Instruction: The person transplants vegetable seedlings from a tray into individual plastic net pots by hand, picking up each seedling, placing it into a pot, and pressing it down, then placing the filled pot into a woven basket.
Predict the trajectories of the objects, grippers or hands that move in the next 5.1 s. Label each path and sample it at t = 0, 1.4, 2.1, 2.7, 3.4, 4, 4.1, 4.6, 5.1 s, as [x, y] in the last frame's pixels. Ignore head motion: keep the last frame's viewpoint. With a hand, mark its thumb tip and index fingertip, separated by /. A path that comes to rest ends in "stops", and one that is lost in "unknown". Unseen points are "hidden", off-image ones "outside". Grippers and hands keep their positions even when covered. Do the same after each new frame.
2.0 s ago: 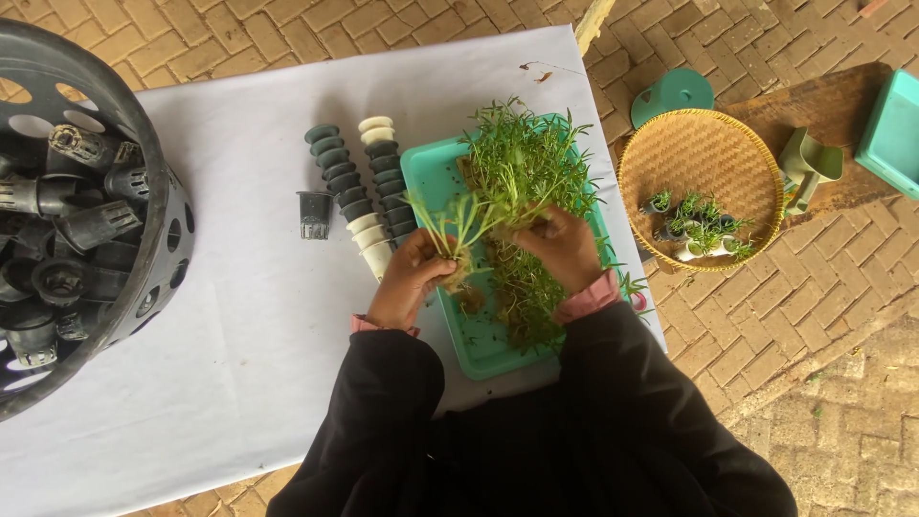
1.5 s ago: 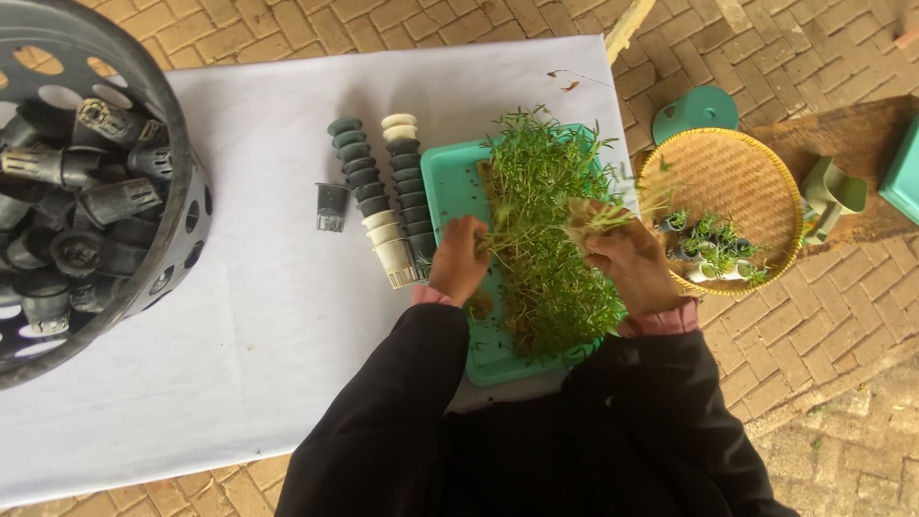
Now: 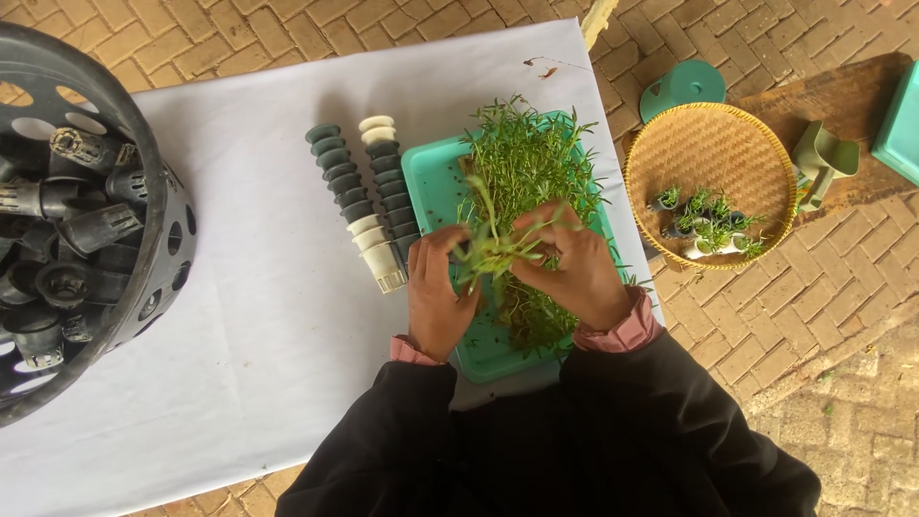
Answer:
black net pot: [465, 261] [492, 265] [507, 268] [491, 276] [677, 242] [685, 190] [674, 192] [683, 186] [683, 186]
seedling clump with root plug: [492, 251] [486, 261] [495, 263] [490, 269] [713, 258] [684, 186] [673, 189] [684, 180] [684, 180]
left hand: [475, 273]/[462, 232] [491, 285]/[476, 238] [494, 295]/[488, 249] [488, 302]/[485, 254] [600, 306]/[606, 255] [598, 342]/[600, 331] [582, 353]/[585, 340] [665, 251]/[667, 236] [494, 315]/[497, 287]
right hand: [510, 259]/[522, 225] [524, 261]/[523, 240] [532, 282]/[522, 276] [525, 302]/[519, 290] [660, 281]/[709, 245] [668, 204]/[689, 183] [659, 204]/[682, 187] [683, 196]/[701, 175] [675, 251]/[672, 214]

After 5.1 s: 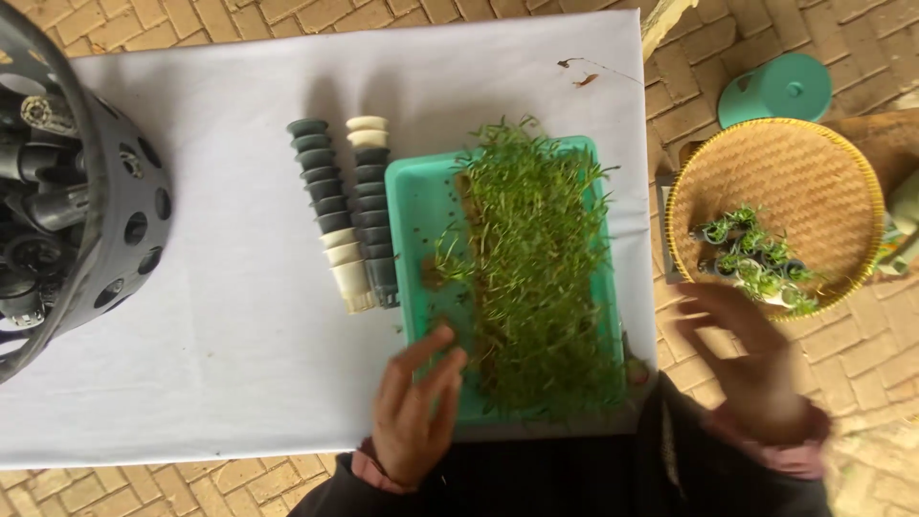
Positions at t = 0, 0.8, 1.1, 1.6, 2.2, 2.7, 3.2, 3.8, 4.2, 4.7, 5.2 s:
white net pot: [356, 294] [372, 284] [374, 286] [335, 277] [345, 272] [300, 307] [416, 348] [431, 380] [410, 382] [402, 388] [415, 390]
seedling clump with root plug: [447, 264] [440, 244] [419, 246] [436, 242] [455, 268] [464, 278] [451, 330] [470, 330] [461, 354] [445, 328] [438, 330]
stack of dark green and white net pots: [329, 205] [312, 195] [313, 197] [314, 200] [307, 203] [314, 207] stops
left hand: [453, 372]/[456, 349] [369, 250]/[329, 243] [371, 255]/[330, 249] [350, 260]/[312, 251] [347, 258]/[320, 254] [327, 291]/[279, 273] [433, 365]/[441, 305] [459, 371]/[448, 316] [459, 383]/[425, 328] [439, 365]/[421, 328] [426, 349]/[420, 324]
right hand: [674, 328]/[679, 286] [446, 281]/[455, 247] [437, 282]/[441, 239] [441, 274]/[455, 239] [447, 299]/[472, 261] [452, 302]/[474, 270] [446, 371]/[448, 310] [486, 383]/[481, 329] [430, 426]/[421, 364] [489, 332]/[456, 329] [478, 374]/[445, 351]

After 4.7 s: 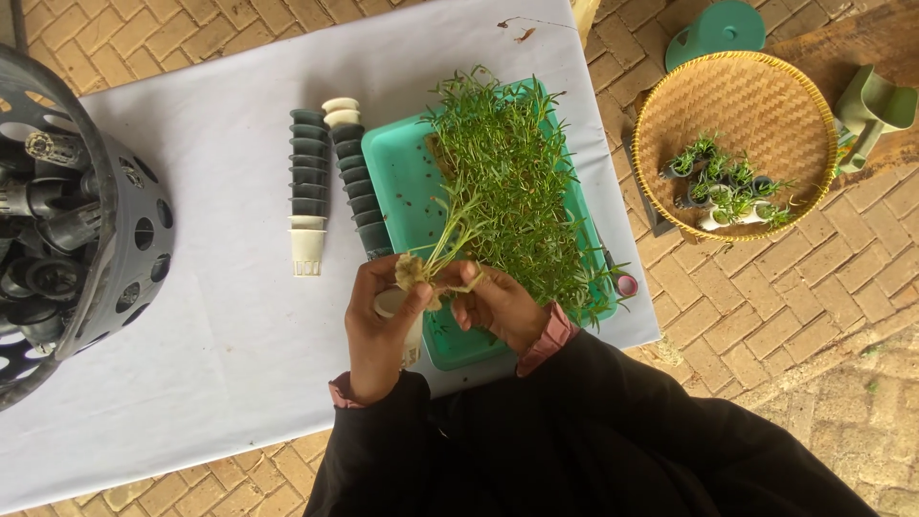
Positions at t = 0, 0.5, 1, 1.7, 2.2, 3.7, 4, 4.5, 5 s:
white net pot: [399, 319] [412, 325] [427, 328] [461, 295] [454, 297] [469, 304] stops
seedling clump with root plug: [428, 258] [422, 260] [459, 269] [488, 278] [467, 271] [469, 291] stops
left hand: [426, 286]/[408, 263] [414, 280]/[408, 267] [453, 301]/[429, 275] [460, 317]/[442, 275] [458, 307]/[438, 274] [472, 318]/[447, 276] stops
right hand: [470, 267]/[443, 276] [465, 301]/[436, 297] [458, 323]/[437, 269] [485, 322]/[486, 280] [470, 309]/[476, 272] [492, 338]/[461, 327] [499, 325]/[476, 307] [484, 320]/[470, 312] [476, 312]/[474, 311]

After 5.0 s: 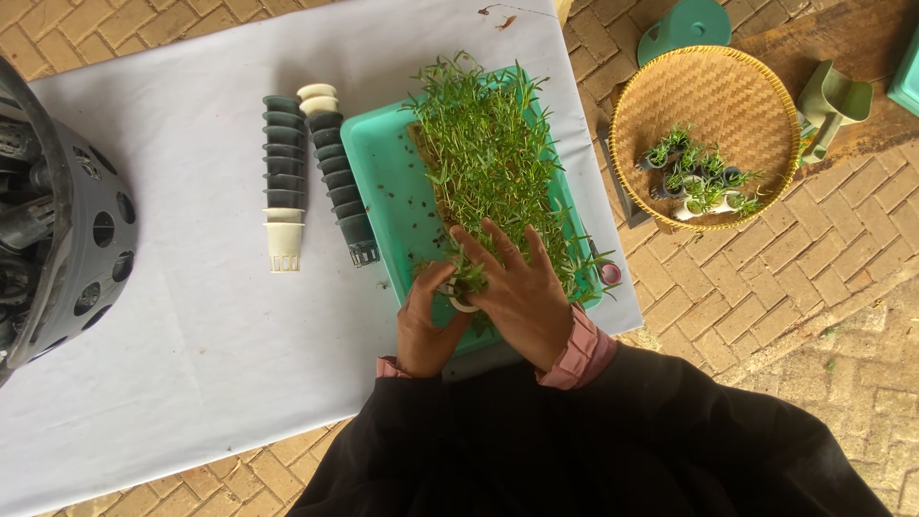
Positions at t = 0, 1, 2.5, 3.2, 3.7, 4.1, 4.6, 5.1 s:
white net pot: [464, 294] [478, 299] [711, 132] stops
seedling clump with root plug: [467, 276] [484, 278] [715, 122] stops
left hand: [472, 305]/[447, 264] [476, 317]/[451, 268] [647, 271]/[649, 260] [472, 340]/[488, 314] [420, 289]/[415, 259] [448, 221]/[435, 204] [460, 221]/[457, 212] [463, 236]/[453, 203]
right hand: [477, 298]/[474, 297] [468, 337]/[504, 264] [683, 154]/[699, 140] [758, 233]/[773, 212] [594, 291]/[591, 254] [589, 284]/[583, 247] [538, 293]/[523, 262] [501, 335]/[481, 305]

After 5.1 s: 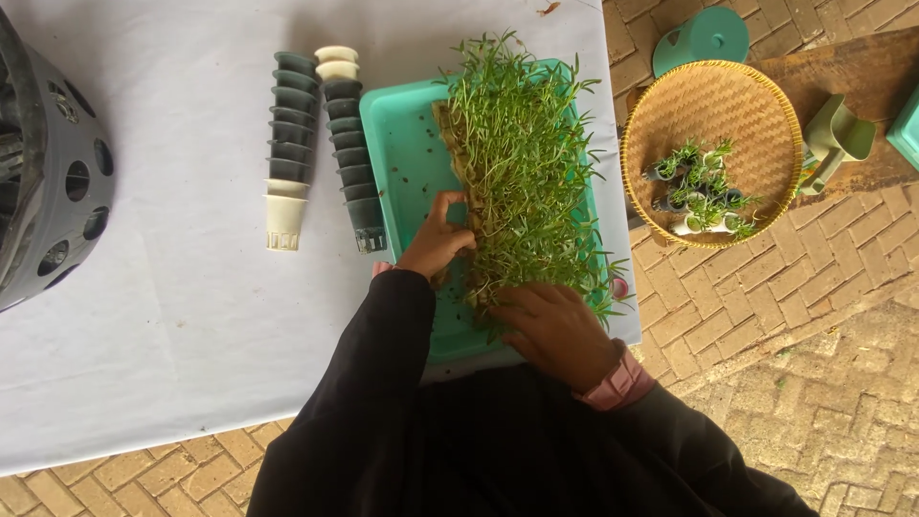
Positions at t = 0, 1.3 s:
left hand: [471, 237]/[463, 200] [488, 297]/[470, 262]
right hand: [506, 343]/[491, 313] [560, 376]/[553, 353]

